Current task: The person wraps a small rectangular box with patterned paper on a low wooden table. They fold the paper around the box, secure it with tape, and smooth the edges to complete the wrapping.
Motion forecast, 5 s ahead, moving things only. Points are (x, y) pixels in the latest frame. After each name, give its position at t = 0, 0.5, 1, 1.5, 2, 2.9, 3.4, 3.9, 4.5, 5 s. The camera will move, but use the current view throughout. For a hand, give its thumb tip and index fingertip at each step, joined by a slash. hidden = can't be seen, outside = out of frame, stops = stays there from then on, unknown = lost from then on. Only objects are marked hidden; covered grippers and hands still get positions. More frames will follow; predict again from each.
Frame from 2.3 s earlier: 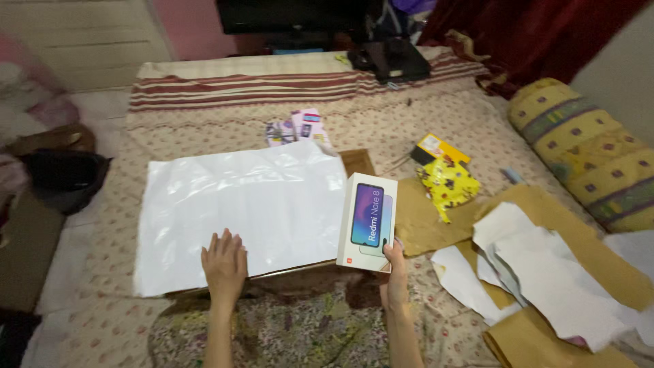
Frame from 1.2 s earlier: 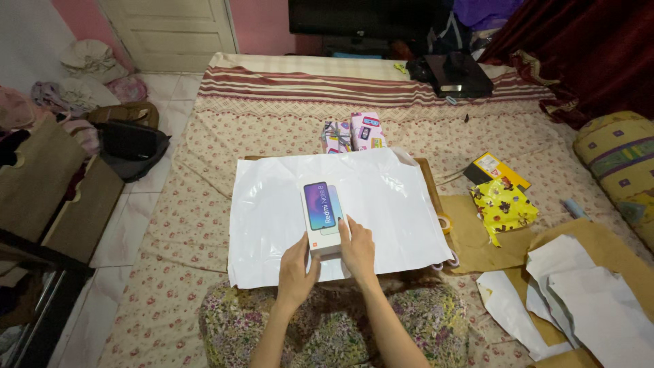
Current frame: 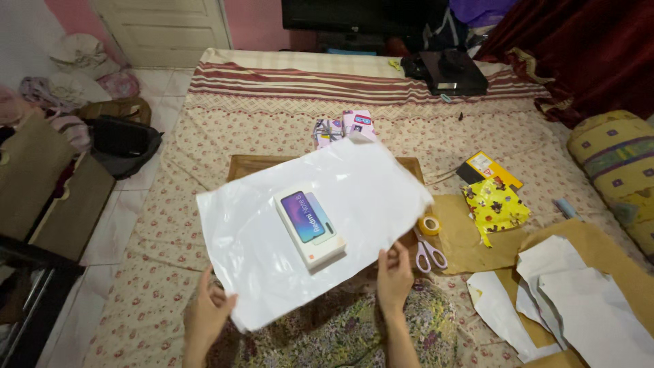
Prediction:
white Redmi phone box: (309, 226) (315, 222) (317, 215) (334, 202) (470, 159) (465, 247) stops
patterned wrapping paper with white back: (315, 230) (307, 235) (307, 236) (317, 228) (282, 224) (309, 190) (323, 178) (374, 203) (360, 213) (338, 209)
dark gray and yellow phone box: (488, 171) (488, 171) (488, 171) (488, 171) (488, 171) (478, 162) (516, 129) (408, 174) (351, 212) (325, 216)
left hand: (238, 295)/(209, 267) (226, 308)/(249, 271) (247, 297)/(268, 268) (291, 324)/(307, 275) (337, 215)/(328, 191) (332, 227)/(334, 208) (375, 198)/(371, 172) (365, 194)/(357, 176) (293, 263)/(300, 246) (283, 270)/(291, 255)
right hand: (383, 251)/(391, 243) (340, 253)/(363, 219) (328, 249)/(345, 209) (339, 237)/(365, 189) (447, 194)/(468, 184) (468, 178)/(498, 157) (521, 139)/(512, 135) (430, 163)/(416, 172) (365, 198)/(358, 201) (346, 233)/(344, 188)

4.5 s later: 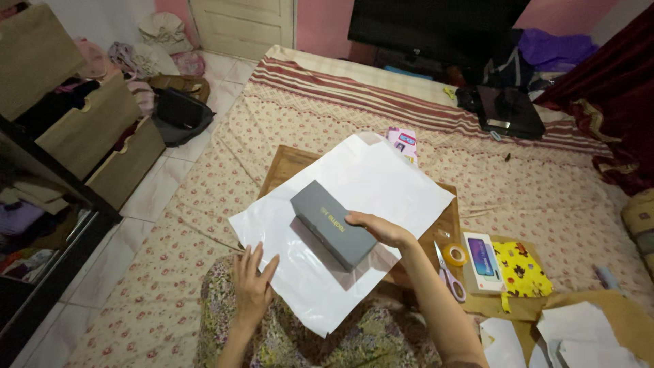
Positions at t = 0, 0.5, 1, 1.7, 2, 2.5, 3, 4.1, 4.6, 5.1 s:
patterned wrapping paper with white back: (342, 230) (321, 222) (301, 219) (299, 205) (302, 204) (301, 202) (298, 197) (305, 222) (288, 243) (282, 271)
dark gray and yellow phone box: (333, 224) (303, 222) (302, 208) (292, 226) (292, 226) (292, 226) (291, 208) (263, 227) (260, 214) (285, 226)
left hand: (267, 272)/(277, 255) (256, 278)/(266, 263) (254, 278)/(264, 270) (276, 253)/(286, 243) (238, 221)/(239, 214) (240, 201)/(231, 193) (293, 234)/(296, 215) (278, 230)/(235, 208) (247, 220)/(254, 184) (276, 227)/(295, 194)
right hand: (350, 214)/(343, 218) (325, 245)/(330, 200) (336, 200)/(332, 193) (335, 271)/(341, 267) (343, 239)/(343, 235) (348, 235)/(350, 233) (345, 187)/(336, 185) (305, 238)/(306, 222) (349, 245)/(361, 230) outside

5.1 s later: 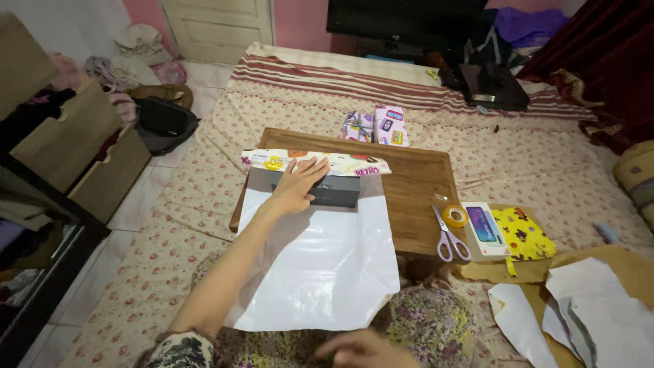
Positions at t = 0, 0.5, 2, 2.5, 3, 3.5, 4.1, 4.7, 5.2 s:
patterned wrapping paper with white back: (317, 243) (319, 234) (318, 230) (317, 233) (316, 232) (318, 229) stops
dark gray and yellow phone box: (321, 190) (312, 183) (315, 174) (333, 180) (326, 179) (326, 177) (312, 174) (304, 170) (312, 172)
left hand: (310, 200)/(329, 166) (317, 200)/(328, 164) (305, 202)/(287, 164) (319, 195)/(320, 165) (318, 195)/(320, 167) (320, 190)/(321, 165) (305, 181)/(297, 166) (254, 163)/(251, 145) (303, 197)/(300, 162)
right hand: (340, 350)/(328, 353) (343, 200)/(343, 159) (336, 191)/(340, 167) (379, 187)/(375, 174) (342, 191)/(361, 163) (335, 194)/(344, 165) (326, 195)/(324, 159) stops

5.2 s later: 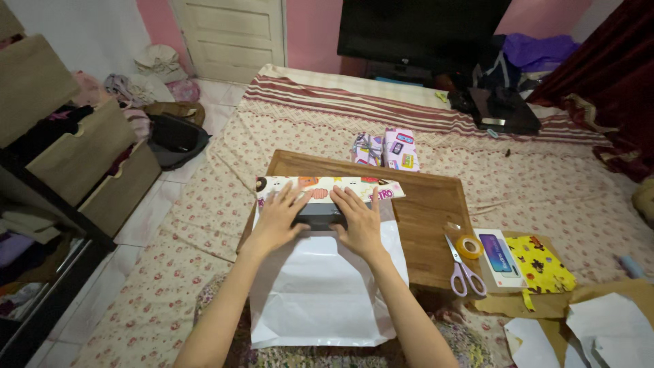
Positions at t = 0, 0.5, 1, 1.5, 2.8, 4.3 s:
dark gray and yellow phone box: (321, 213) (329, 215) (336, 219) (334, 218) (340, 218) (319, 223)
yellow tape roll: (469, 246) (469, 246) (469, 246) (469, 246) (471, 250) (345, 210)
left hand: (309, 228)/(307, 192) (315, 227)/(321, 192) (320, 228)/(326, 198) (320, 228)/(325, 197) (324, 226)/(330, 196) (332, 199)/(337, 190)
right hand: (332, 228)/(332, 192) (331, 227)/(329, 191) (424, 183)/(414, 188) (418, 178)/(425, 174) (462, 254)/(480, 241) (337, 225)/(351, 195)

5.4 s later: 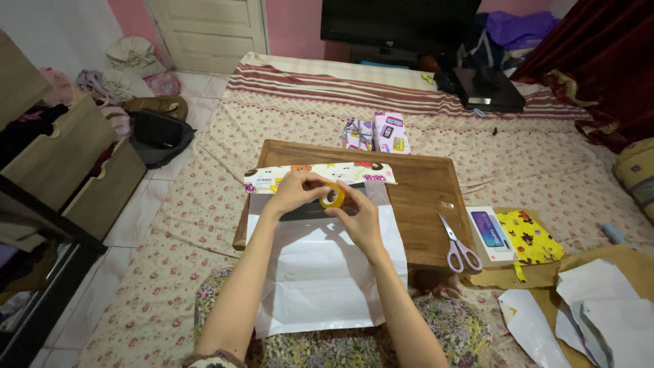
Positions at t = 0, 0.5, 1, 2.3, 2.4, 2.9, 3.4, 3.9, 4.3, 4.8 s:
yellow tape roll: (331, 195) (332, 191) (331, 195) (330, 192) (329, 194) (328, 197) (328, 197) (328, 197) (329, 200) (319, 204)
right hand: (329, 211)/(339, 181) (339, 201)/(344, 185) (328, 207)/(340, 184) (339, 201)/(342, 188) (330, 208)/(339, 189) (327, 209)/(341, 202) (330, 208)/(342, 197) (335, 204)/(341, 199) (339, 201)/(340, 193) (331, 198)/(338, 184)

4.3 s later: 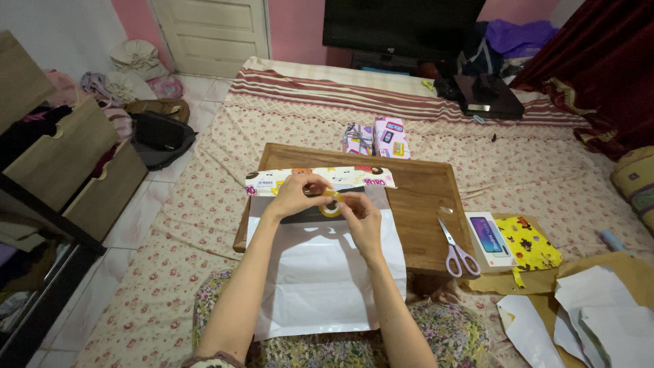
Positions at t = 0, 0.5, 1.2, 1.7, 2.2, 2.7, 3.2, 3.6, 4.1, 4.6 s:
left hand: (329, 202)/(329, 189) (325, 204)/(324, 195) (324, 202)/(320, 193) (324, 201)/(312, 198) (324, 201)/(329, 190) (320, 198)/(324, 194) (319, 192)/(317, 191) (319, 188)/(316, 187) (323, 185)/(322, 182) (326, 186)/(323, 182)
right hand: (340, 204)/(342, 196) (333, 201)/(339, 187) (333, 198)/(338, 189) (331, 198)/(336, 189) (338, 197)/(343, 189) (337, 198)/(339, 190) (327, 210)/(331, 206) (320, 221)/(323, 220) (327, 219)/(323, 216) (332, 218)/(324, 219)

